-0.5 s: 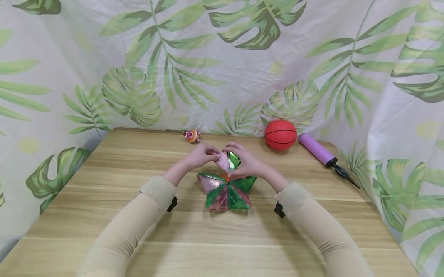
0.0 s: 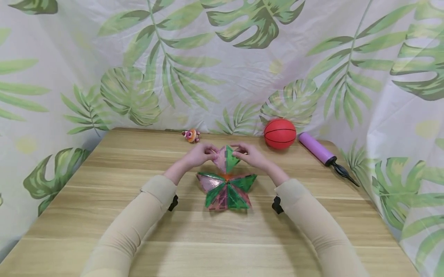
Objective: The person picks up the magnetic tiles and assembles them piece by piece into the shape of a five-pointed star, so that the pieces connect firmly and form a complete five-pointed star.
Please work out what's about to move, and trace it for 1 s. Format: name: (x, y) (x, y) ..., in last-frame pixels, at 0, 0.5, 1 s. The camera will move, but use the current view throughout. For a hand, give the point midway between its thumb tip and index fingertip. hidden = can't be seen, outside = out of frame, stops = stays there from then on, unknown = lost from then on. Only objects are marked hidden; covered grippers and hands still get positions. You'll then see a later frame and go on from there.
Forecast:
left hand: (210, 155) (213, 160) (213, 164)
right hand: (223, 150) (226, 157) (224, 162)

